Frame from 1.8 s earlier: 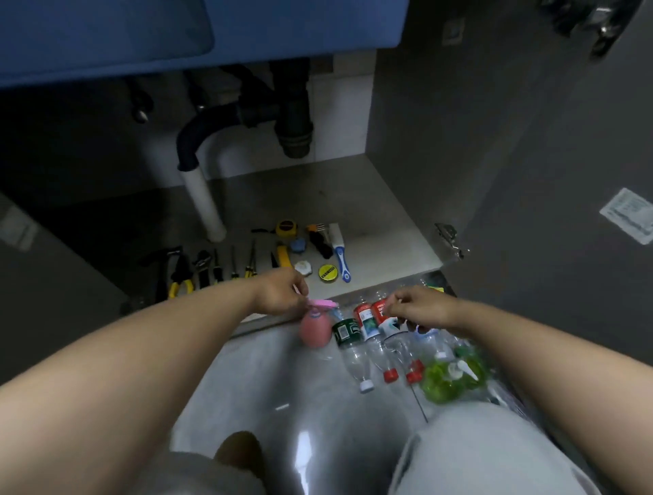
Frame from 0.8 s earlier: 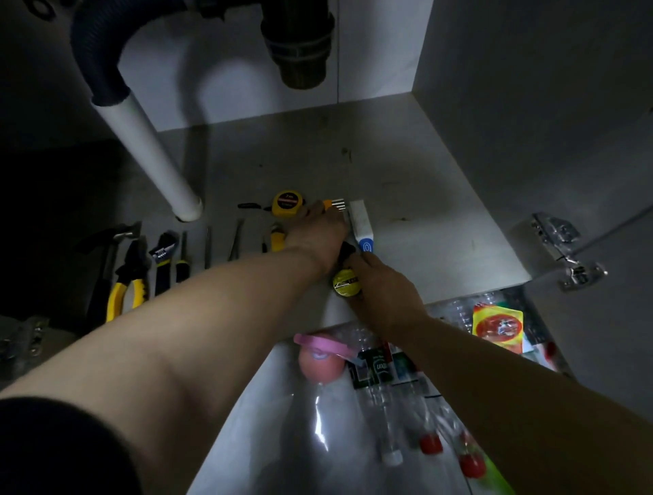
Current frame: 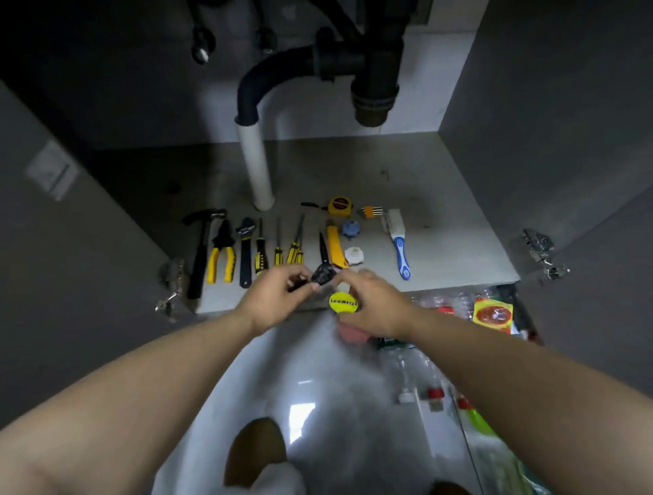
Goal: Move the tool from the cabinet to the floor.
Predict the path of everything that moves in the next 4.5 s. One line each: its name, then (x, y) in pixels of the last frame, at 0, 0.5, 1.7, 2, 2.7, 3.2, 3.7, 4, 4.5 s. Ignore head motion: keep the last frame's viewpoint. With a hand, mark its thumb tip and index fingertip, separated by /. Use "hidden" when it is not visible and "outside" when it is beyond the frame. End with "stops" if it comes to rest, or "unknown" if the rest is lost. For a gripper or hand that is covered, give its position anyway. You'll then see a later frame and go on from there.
small black plastic tool: (320, 275) (275, 335) (289, 323) stops
yellow-labelled tape roll: (344, 302) (322, 358) (320, 323) stops
hex key set in orange holder: (371, 212) (371, 212) (371, 212) (371, 212) (371, 213) (350, 192) (293, 313) (293, 348) (272, 353)
blue and white brush: (399, 243) (399, 243) (399, 243) (398, 235) (425, 238) (426, 221) (358, 355) (380, 409) (335, 364)
left hand: (317, 287)/(315, 288) (263, 352)/(267, 341) (327, 268)/(337, 273) (341, 235)/(349, 227) (370, 216)/(369, 206) (350, 194)/(349, 198) (283, 325)/(285, 325) (287, 357)/(287, 350) (261, 360)/(266, 354)
right hand: (336, 316)/(330, 288) (322, 366)/(318, 349) (393, 266)/(393, 268) (390, 261)/(407, 250) (410, 259)/(422, 260) (412, 246)/(419, 242) (368, 403)/(383, 393) (381, 450)/(399, 440) (357, 367)/(356, 349)

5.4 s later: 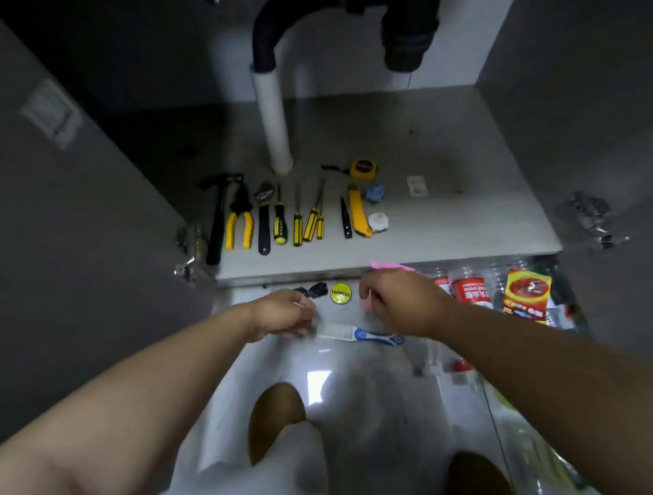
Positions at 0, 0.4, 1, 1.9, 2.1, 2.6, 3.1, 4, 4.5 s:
hex key set in orange holder: (303, 305) (273, 303) stops
small blue spool: (374, 193) (374, 193) (376, 194) (305, 320) (294, 330) stops
small white spool: (379, 221) (379, 221) (377, 223) (359, 353) (365, 367) (362, 359) stops
yellow tape measure: (363, 169) (363, 169) (363, 169) (363, 169) (363, 169) (363, 169) (363, 169) (358, 170) (400, 207)
left hand: (311, 314)/(315, 316) (348, 232)/(356, 231) (370, 191)/(374, 191) (301, 321)/(301, 322) (294, 330)/(294, 327) (297, 328)/(295, 319) (305, 271)/(313, 267) (353, 234)/(353, 218) (335, 229)/(342, 229)
right hand: (376, 298)/(362, 297) (432, 242)/(422, 234) (385, 222)/(379, 218) (366, 349)/(363, 347) (366, 359)/(363, 359) (364, 354)/(360, 348) (334, 281)/(341, 292) (364, 196)/(360, 166) (400, 216)/(405, 191)

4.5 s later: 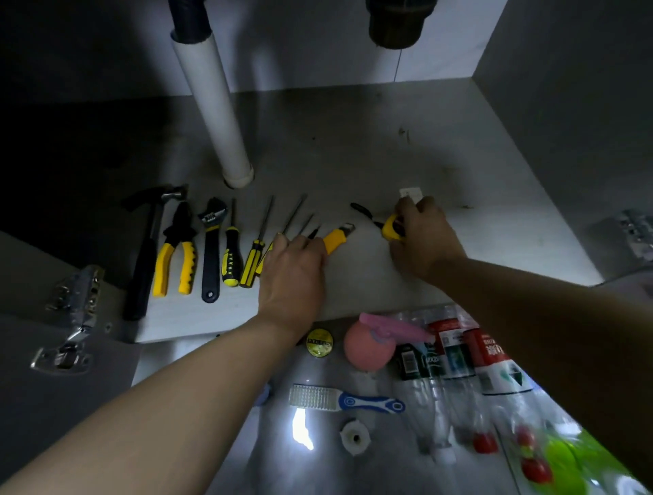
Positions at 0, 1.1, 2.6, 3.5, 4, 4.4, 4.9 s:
yellow utility knife: (333, 241) (197, 429) (218, 442) stops
yellow tape measure: (394, 228) (292, 444) stops
claw hammer: (145, 251) (145, 251) (144, 238) (171, 244) (171, 478) (158, 481) outside
black tweezers: (313, 233) (313, 233) (309, 242) (316, 320) outside outside outside
left hand: (308, 262)/(318, 262) (205, 437)/(207, 406) (168, 251)/(145, 250) (176, 284)/(171, 260) (181, 488)/(188, 483) (175, 480)/(189, 465) (220, 439)/(221, 421)
right hand: (394, 242)/(401, 208) (299, 465)/(297, 417) (295, 288)/(292, 263) (318, 341)/(316, 309) outside outside outside

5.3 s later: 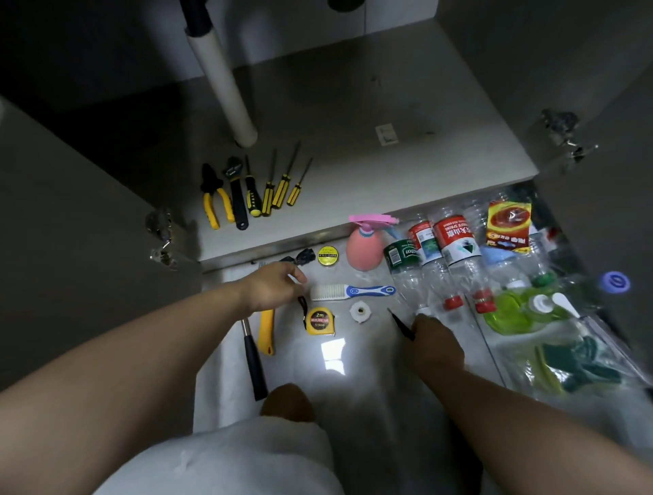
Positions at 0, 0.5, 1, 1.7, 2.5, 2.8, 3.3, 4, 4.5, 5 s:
yellow-handled pliers: (215, 195) (215, 195) (214, 189) (292, 257) (373, 322) (362, 336) (368, 352) stops
small yellow screwdriver: (299, 186) (299, 186) (299, 186) (299, 186) (298, 186) (298, 176) (297, 218) (403, 317) (405, 317) (408, 322)
yellow flat-head screwdriver: (269, 187) (269, 187) (269, 187) (269, 187) (269, 187) (269, 187) (269, 187) (269, 187) (271, 178) (254, 206)
left hand: (304, 286)/(307, 283) (256, 245)/(256, 240) (234, 201)/(205, 200) (309, 292)/(299, 281) (289, 202)/(290, 198) (290, 196)/(292, 185) (295, 247)/(299, 243) (293, 196)/(289, 185) (277, 201)/(279, 191) (264, 234)/(259, 219)
right hand: (414, 338)/(415, 330) (350, 314)/(350, 314) (312, 255)/(304, 260) (284, 276)/(287, 269) (360, 340)/(375, 329) (360, 351)/(367, 333) (340, 316)/(343, 321) (393, 335)/(401, 336) (413, 343)/(420, 327) (315, 270)/(307, 263)

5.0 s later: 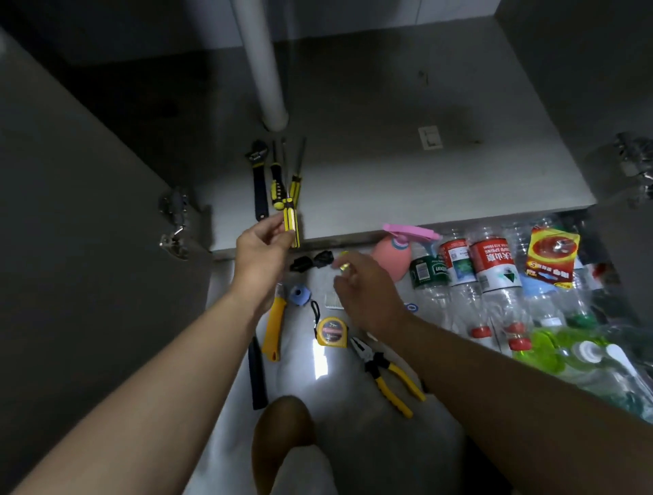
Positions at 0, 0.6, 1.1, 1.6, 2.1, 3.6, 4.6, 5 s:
yellow flat-head screwdriver: (289, 202) (262, 277) (294, 348) (335, 371) stops
long yellow screwdriver: (296, 178) (303, 201) (394, 343) (473, 370) (488, 377) stops
black-handled screwdriver with yellow dots: (278, 181) (278, 181) (278, 181) (278, 181) (278, 181) (442, 359) (466, 399) (474, 413)
adjustable wrench: (259, 180) (259, 180) (259, 180) (259, 180) (259, 180) (353, 309) (332, 360) (352, 368)
left hand: (290, 233)/(286, 215) (287, 310)/(283, 299) (297, 356)/(298, 344) (307, 305)/(304, 312) (283, 228)/(275, 219) (346, 344)/(346, 343) (326, 389)/(331, 388) (342, 402)/(346, 402)
right hand: (341, 280)/(334, 271) (318, 219)/(318, 201) (404, 367)/(411, 360) (487, 387)/(489, 377) (389, 324)/(395, 346) (447, 404)/(453, 386) (407, 395)/(409, 392) (361, 395)/(362, 381)

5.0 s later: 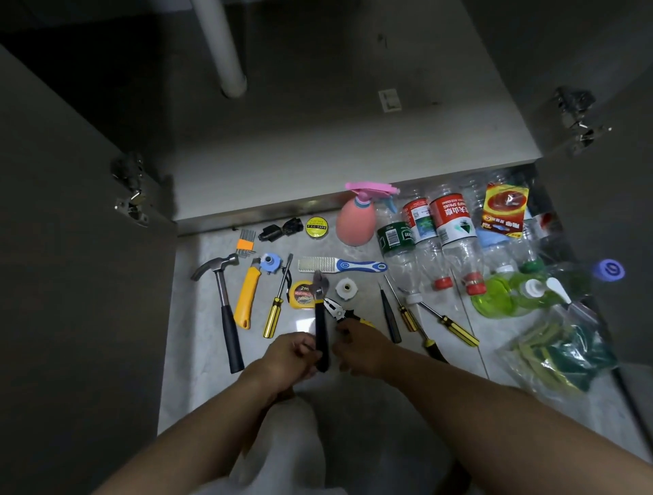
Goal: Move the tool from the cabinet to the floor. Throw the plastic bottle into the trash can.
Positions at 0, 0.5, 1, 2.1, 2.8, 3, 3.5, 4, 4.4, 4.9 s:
yellow-handled pliers: (345, 316) (349, 318) (342, 315) (361, 332) (361, 332) (361, 332) (361, 332) (361, 332) (361, 332) hidden
large plastic bottle with red and white label: (458, 234) (458, 234) (458, 234) (457, 225) (482, 199) (481, 184) (460, 155) (482, 155) (576, 137) outside
yellow and red packet: (504, 209) (504, 209) (504, 209) (504, 209) (504, 209) (504, 209) (497, 208) (497, 205) (600, 211) outside
left hand: (314, 356)/(319, 356) (301, 319)/(312, 274) (302, 331)/(307, 280) (413, 259)/(407, 263) (501, 242)/(477, 210) (503, 214)/(465, 185) (481, 180)/(453, 158) (512, 180)/(479, 160) (626, 187)/(571, 146) outside
right hand: (332, 346)/(333, 335) (317, 360)/(320, 320) (354, 364)/(337, 322) (454, 254)/(480, 233) (474, 208)/(466, 224) (501, 188)/(495, 211) (499, 211)/(509, 181) (500, 196)/(520, 179) (608, 195)/(638, 172) outside

